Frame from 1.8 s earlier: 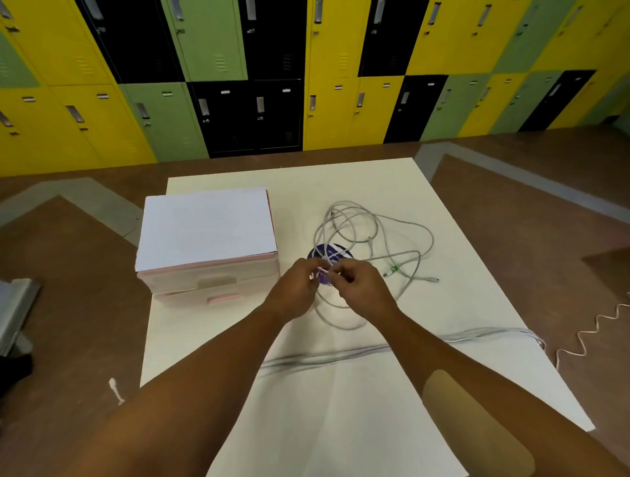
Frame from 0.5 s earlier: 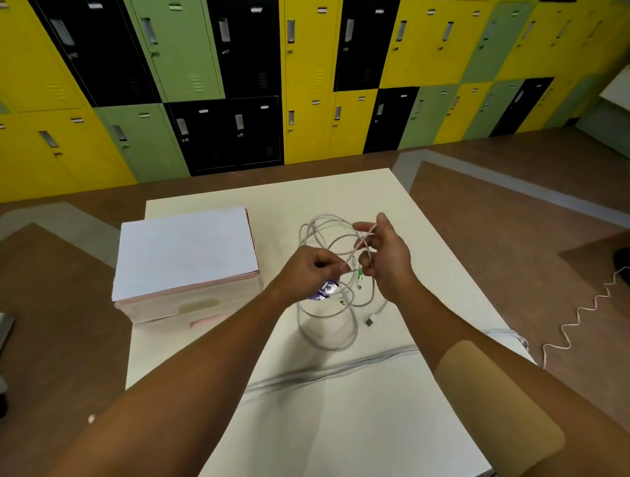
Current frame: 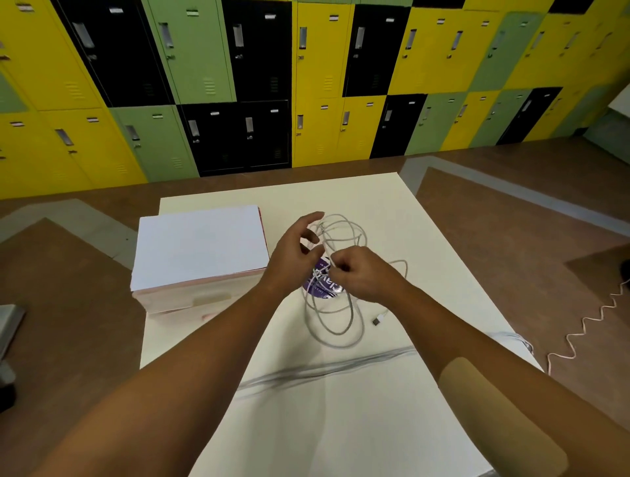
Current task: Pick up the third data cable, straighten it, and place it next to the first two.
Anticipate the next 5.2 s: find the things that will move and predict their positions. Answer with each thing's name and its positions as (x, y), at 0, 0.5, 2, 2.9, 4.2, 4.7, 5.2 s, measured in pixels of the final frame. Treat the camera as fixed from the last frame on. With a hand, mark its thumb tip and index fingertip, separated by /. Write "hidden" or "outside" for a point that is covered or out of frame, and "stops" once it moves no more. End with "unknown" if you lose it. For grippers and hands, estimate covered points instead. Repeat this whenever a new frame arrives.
grey data cable with green tag: (333, 270) (356, 266) (311, 278) (317, 354) (290, 357) (289, 359) (298, 359)
bundle of grey-white data cables: (349, 365) (349, 365) (349, 365) (349, 365) (349, 365) (349, 365) (250, 386)
left hand: (318, 246)/(325, 218) (319, 265)/(325, 265) (277, 310)/(273, 338) (229, 367)/(231, 374) (169, 399)/(171, 403) (145, 418)/(147, 420) (138, 420)/(144, 425)
right hand: (335, 270)/(348, 277) (372, 236)/(365, 243) (342, 249)/(342, 246) (251, 363)/(239, 372) (215, 392)/(232, 398) (229, 392)/(244, 389) (255, 383)/(252, 389)

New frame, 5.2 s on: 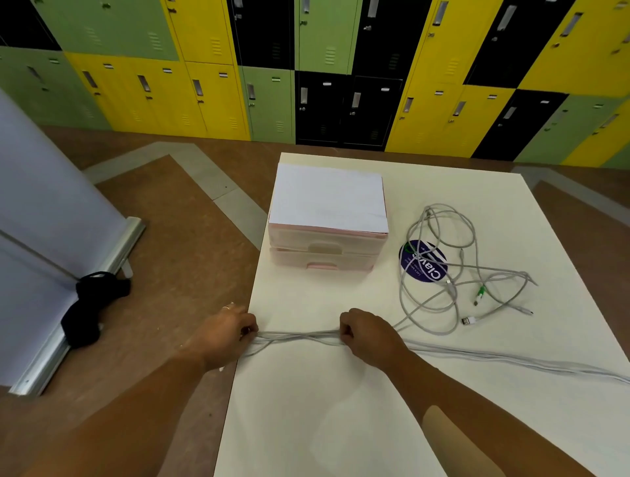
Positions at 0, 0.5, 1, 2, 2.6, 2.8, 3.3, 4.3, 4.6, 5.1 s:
grey data cable with green tag: (394, 327) (392, 327) (352, 335) (372, 337) (384, 336) (386, 337) (405, 341) (415, 337) (426, 339) (434, 341)
bundle of grey-white data cables: (335, 337) (334, 337) (356, 336) (378, 338) (391, 338) (393, 338) (415, 341) (426, 337) (437, 339) (445, 342)
left hand: (250, 330)/(253, 335) (326, 335)/(326, 326) (324, 333)/(329, 339) (361, 330)/(364, 333) (360, 328)/(361, 331) (361, 327)/(361, 330) (397, 334)/(398, 334) (381, 327)/(378, 333) stops
right hand: (348, 335)/(346, 338) (345, 331)/(345, 336) (360, 337)/(373, 337) (386, 335)/(383, 337) (404, 341)/(417, 347) (406, 343)/(422, 352) (408, 339)/(420, 347) (437, 341)/(454, 352) (470, 343)/(475, 349) (504, 363)/(493, 356)

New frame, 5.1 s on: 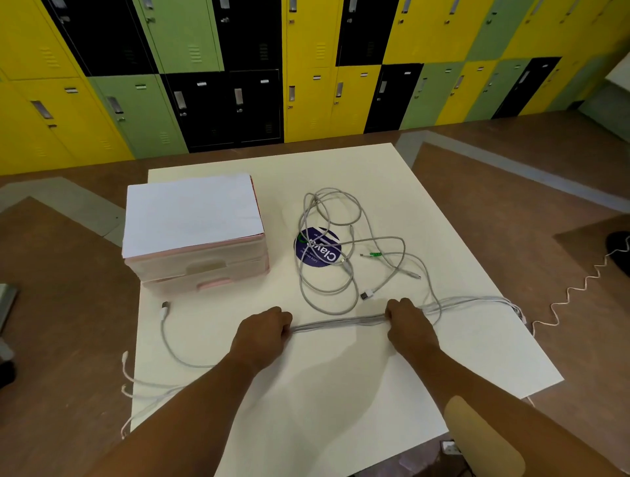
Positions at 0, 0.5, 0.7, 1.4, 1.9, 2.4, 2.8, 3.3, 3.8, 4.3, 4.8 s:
grey data cable with green tag: (338, 323) (345, 320) (347, 320) (393, 315) (396, 314) (402, 309) (407, 307) (407, 306) (409, 307) (433, 300) (437, 300)
bundle of grey-white data cables: (338, 324) (345, 321) (347, 321) (393, 315) (396, 314) (403, 310) (407, 307) (407, 307) (409, 307) (433, 301) (437, 301)
left hand: (286, 327)/(282, 333) (287, 326)/(283, 332) (288, 328)/(283, 333) (391, 325)/(385, 303) (383, 308)/(381, 311) (382, 308)/(381, 310) (381, 309)/(380, 311) (380, 312)/(379, 319) (389, 314)/(381, 311) (426, 307)/(436, 297) (419, 300)/(427, 299)
right hand: (400, 320)/(391, 317) (416, 318)/(408, 312) (419, 317)/(412, 314) (408, 311)/(404, 314) (404, 312)/(408, 312) (430, 297)/(430, 301) (452, 294)/(446, 297) (484, 292)/(482, 296) (490, 297)/(478, 299) (491, 300)/(481, 302) (513, 303)/(504, 298)

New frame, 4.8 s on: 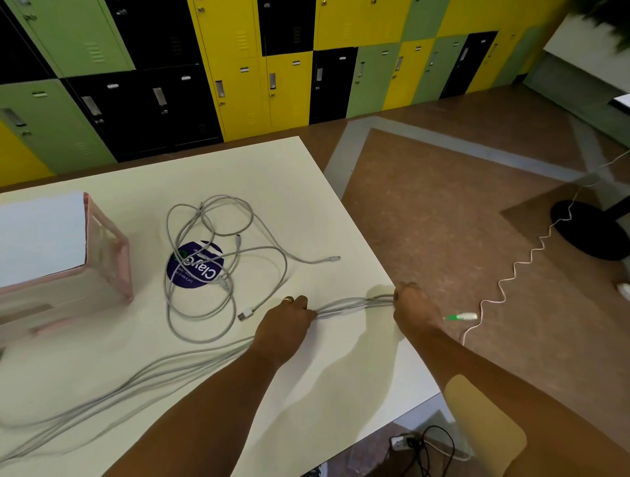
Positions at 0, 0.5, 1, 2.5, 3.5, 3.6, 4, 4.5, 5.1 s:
grey data cable with green tag: (325, 310) (318, 311) (311, 316) (310, 328) (325, 319) (325, 318) (317, 320) (297, 332) (236, 348)
bundle of grey-white data cables: (325, 311) (318, 312) (311, 317) (310, 329) (325, 319) (325, 318) (317, 320) (297, 332) (236, 348)
left hand: (298, 315)/(312, 310) (293, 319)/(299, 319) (289, 320)/(295, 324) (369, 302)/(366, 298) (319, 320)/(323, 317) (319, 321)/(323, 317) (320, 321)/(317, 325) (274, 341)/(282, 330) (191, 360)/(208, 349)
right hand: (405, 303)/(399, 298) (418, 301)/(419, 299) (426, 307)/(415, 300) (424, 304)/(412, 301) (417, 304)/(412, 300) (412, 302)/(406, 286) (326, 319)/(319, 317) (327, 318)/(325, 323) (329, 317)/(327, 322)

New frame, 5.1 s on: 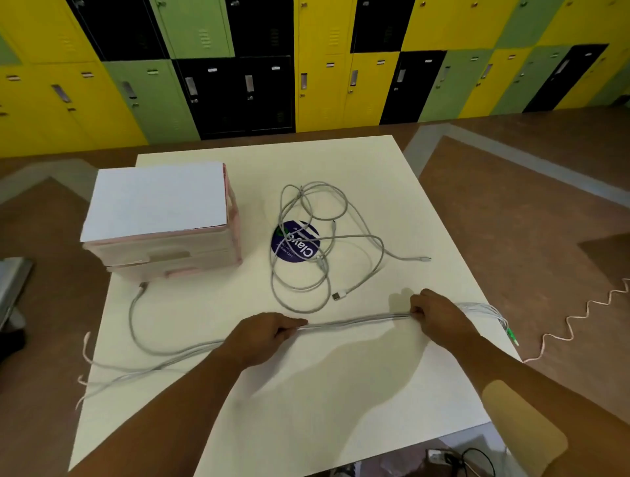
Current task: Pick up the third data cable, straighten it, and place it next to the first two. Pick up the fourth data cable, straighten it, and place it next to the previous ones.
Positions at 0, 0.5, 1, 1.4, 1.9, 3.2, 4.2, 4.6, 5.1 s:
grey data cable with green tag: (330, 324) (297, 328) (266, 336) (242, 335) (226, 331) (217, 348) hidden hidden hidden
bundle of grey-white data cables: (330, 324) (313, 326) (289, 331) (272, 327) (259, 322) (249, 338) (313, 339) stops
grey USB data cable: (325, 237) (325, 237) (325, 237) (325, 237) (325, 237) (325, 237) (324, 240) (314, 240) (331, 196)
left hand: (293, 326)/(306, 319) (281, 329)/(291, 323) (243, 341)/(250, 330) (175, 346)/(192, 331) (144, 345)/(156, 339) (125, 361)/(127, 362) (249, 282)/(260, 278) (288, 253)/(295, 234) (305, 184)/(294, 193)
right hand: (418, 314)/(417, 318) (313, 324)/(304, 313) (290, 329)/(290, 334) (294, 329)/(293, 333) (280, 337)/(275, 322) (229, 344)/(229, 345) (331, 246)/(330, 239) (311, 241)/(304, 243) (353, 210)/(356, 218)

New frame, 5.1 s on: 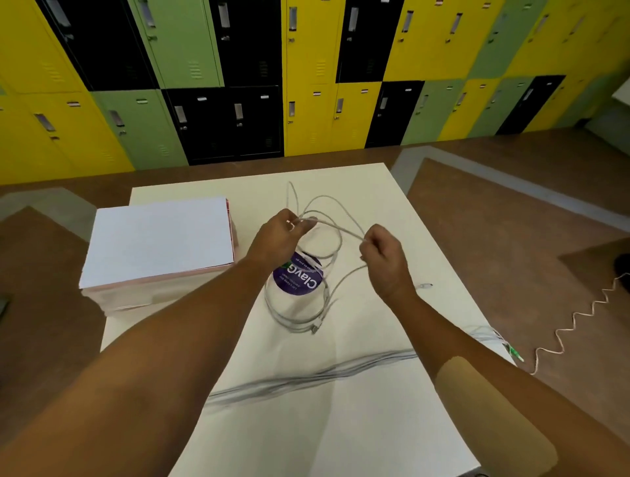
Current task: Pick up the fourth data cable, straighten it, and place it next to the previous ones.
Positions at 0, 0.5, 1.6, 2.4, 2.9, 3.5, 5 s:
grey USB data cable: (337, 228) (328, 242) (314, 248) (310, 274) (316, 323) (320, 344) (270, 374)
left hand: (314, 219)/(301, 227) (289, 218)/(303, 200) (300, 245)/(307, 248) (250, 310)/(259, 322) (242, 341)/(232, 366) (201, 361)/(207, 375) (108, 413)/(105, 414)
right hand: (364, 245)/(367, 253) (372, 242)/(363, 248) (321, 252)/(344, 274) (351, 300)/(354, 283) (247, 336)/(243, 336) (248, 348)/(241, 348) (187, 391)/(193, 397)

